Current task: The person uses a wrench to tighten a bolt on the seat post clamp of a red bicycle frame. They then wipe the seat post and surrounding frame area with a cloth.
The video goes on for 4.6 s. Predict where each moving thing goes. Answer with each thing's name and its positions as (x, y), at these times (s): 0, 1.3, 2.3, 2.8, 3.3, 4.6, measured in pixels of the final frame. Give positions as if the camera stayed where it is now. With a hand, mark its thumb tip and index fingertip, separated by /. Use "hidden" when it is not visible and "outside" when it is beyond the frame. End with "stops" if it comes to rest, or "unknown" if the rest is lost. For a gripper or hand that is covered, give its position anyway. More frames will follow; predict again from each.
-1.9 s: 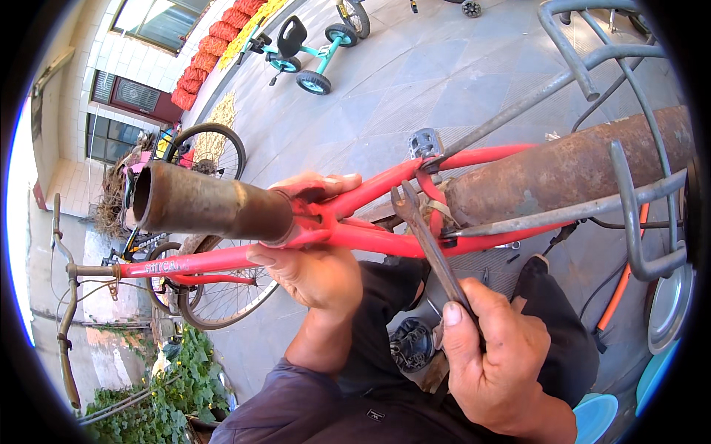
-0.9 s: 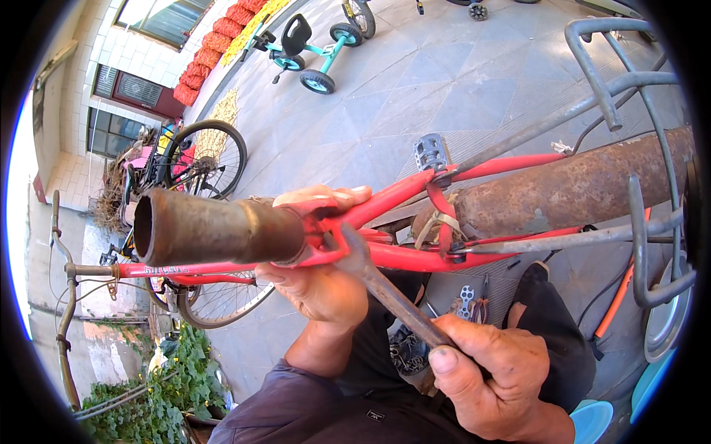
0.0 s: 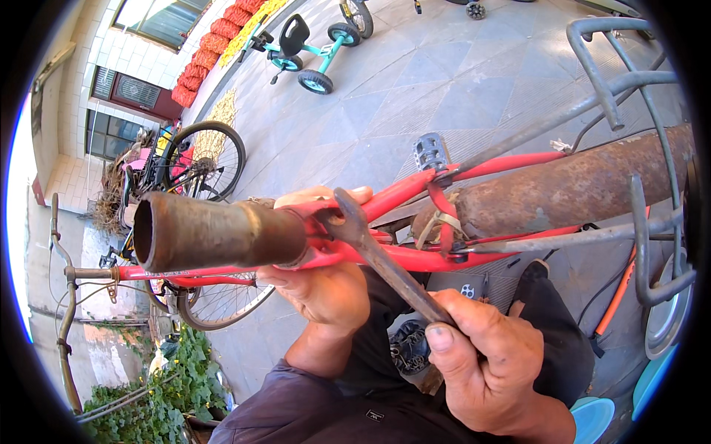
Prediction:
rusty open-end wrench: (400, 280) (428, 261) (397, 277) (393, 271) (386, 274) (407, 270)
rusty metal seat post: (220, 233) (222, 240) (218, 238) (224, 227) (228, 227) (223, 216)
left hand: (258, 291)/(304, 190) (245, 295)/(306, 194) (237, 304)/(316, 200) (244, 293)/(323, 192) (245, 303)/(314, 195) (232, 281)/(306, 181)
right hand: (431, 326)/(434, 293) (484, 290)/(482, 277) (407, 303)/(393, 274) (394, 291)/(391, 257) (383, 300)/(391, 266) (409, 296)/(411, 272)

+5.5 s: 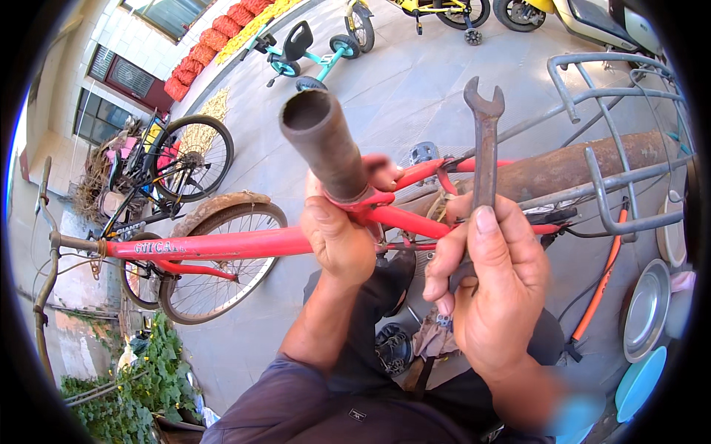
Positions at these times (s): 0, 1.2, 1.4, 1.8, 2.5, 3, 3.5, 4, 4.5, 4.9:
rusty open-end wrench: (484, 183) (443, 212) (442, 214) (438, 212) (437, 209) (447, 214) (423, 195) stops
rusty metal seat post: (329, 148) (326, 137) (327, 138) (330, 147) (321, 129) (319, 137) (320, 151) (315, 145) (298, 108) (292, 122)
red bicycle: (364, 216) (378, 249) (377, 249) (381, 263) (396, 293) (391, 295) (390, 316) (391, 306) (386, 308) (388, 329)
left hand: (300, 215)/(354, 150) (323, 131)/(347, 99) (332, 130)/(346, 97) (385, 61)/(359, 115) outside/(295, 87) unknown
right hand: (471, 216)/(442, 211) (444, 237)/(441, 234) (444, 236)/(439, 234) (437, 234)/(439, 238) (439, 232)/(441, 239) (444, 240)/(452, 236) (431, 216)/(438, 198) (435, 215)/(441, 198) (434, 213)/(439, 191) (433, 216)/(441, 199)

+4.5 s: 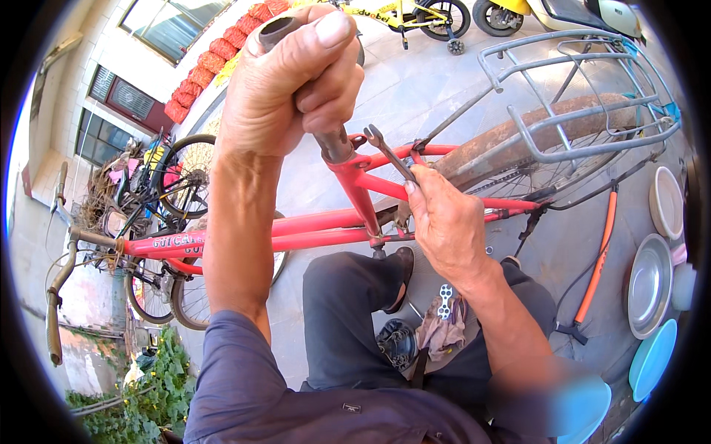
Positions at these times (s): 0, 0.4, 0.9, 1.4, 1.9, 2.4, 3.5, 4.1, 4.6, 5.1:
rusty metal seat post: (311, 94) (311, 96) (321, 102) (329, 108) (327, 109) (331, 100) (330, 116) (328, 105) (323, 113) (324, 107)
red bicycle: (362, 203) (361, 203) (359, 195) (367, 201) (368, 206) (372, 202) (371, 207) (366, 207) (357, 206) (348, 213)
left hand: (320, 8)/(306, 69) (317, 40)/(298, 79) (364, 11)/(346, 71) (375, 26)/(353, 83) (360, 30)/(340, 77) outside/(347, 31) (370, 58)/(334, 102) (373, 1)/(344, 49) (300, 28)/(303, 64) outside/(346, 38)

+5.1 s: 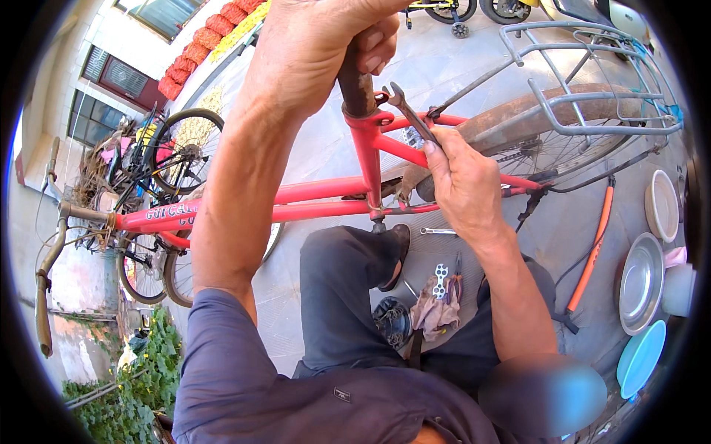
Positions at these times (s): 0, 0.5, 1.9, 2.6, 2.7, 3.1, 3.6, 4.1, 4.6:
rusty metal seat post: (351, 58) (348, 57) (355, 47) (352, 54) (348, 57) (350, 52) (351, 53) (353, 58) (345, 72)
red bicycle: (370, 170) (366, 168) (378, 174) (384, 164) (383, 165) (390, 165) (396, 168) (399, 174) (387, 177)
left hand: outside (370, 3)/(363, 33) outside/(378, 15) outside outside outside/(355, 22) outside/(348, 38) outside/(352, 42) (395, 13)/(355, 58)

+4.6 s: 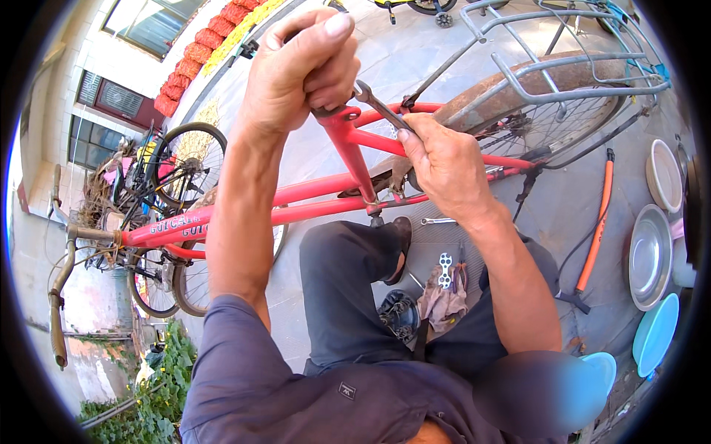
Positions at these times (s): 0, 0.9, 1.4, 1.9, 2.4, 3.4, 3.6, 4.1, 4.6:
rusty metal seat post: (308, 73) (328, 70) (316, 72) (321, 58) (327, 59) (328, 60) (328, 59) (322, 61) (312, 67)
red bicycle: (355, 164) (349, 169) (343, 163) (347, 163) (351, 164) (325, 177) (328, 170) (328, 165) (346, 162)
left hand: (341, 13)/(315, 59) (308, 88)/(343, 69) (346, 64)/(345, 75) (358, 13)/(341, 61) (303, 89)/(334, 84) (351, 9)/(354, 16) outside/(355, 24) (362, 8)/(345, 36) (343, 6)/(318, 56)

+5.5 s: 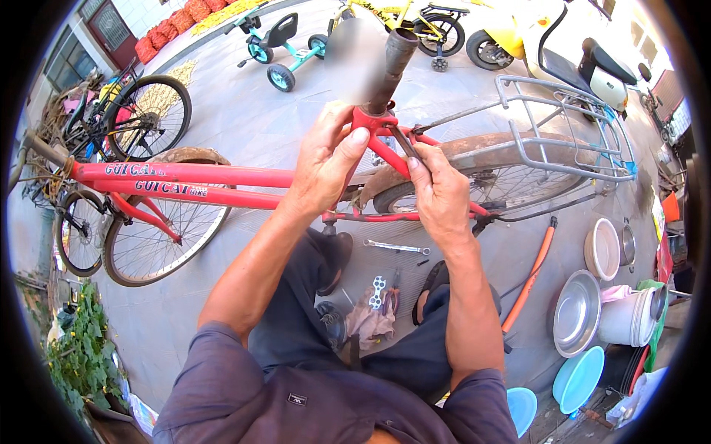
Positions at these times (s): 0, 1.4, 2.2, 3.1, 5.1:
rusty open-end wrench: (409, 150) (403, 152) (425, 147) (426, 175) (413, 279)
rusty metal seat post: (389, 72) (371, 67) (371, 67) (371, 67) hidden
left hand: (366, 130)/(371, 99) (334, 96)/(358, 89) (353, 138)/(361, 115) (359, 130)/(377, 127) unknown
right hand: (411, 161)/(414, 145) (410, 164)/(412, 148) (422, 164)/(432, 147) (434, 191)/(437, 183) (375, 335)/(377, 335)

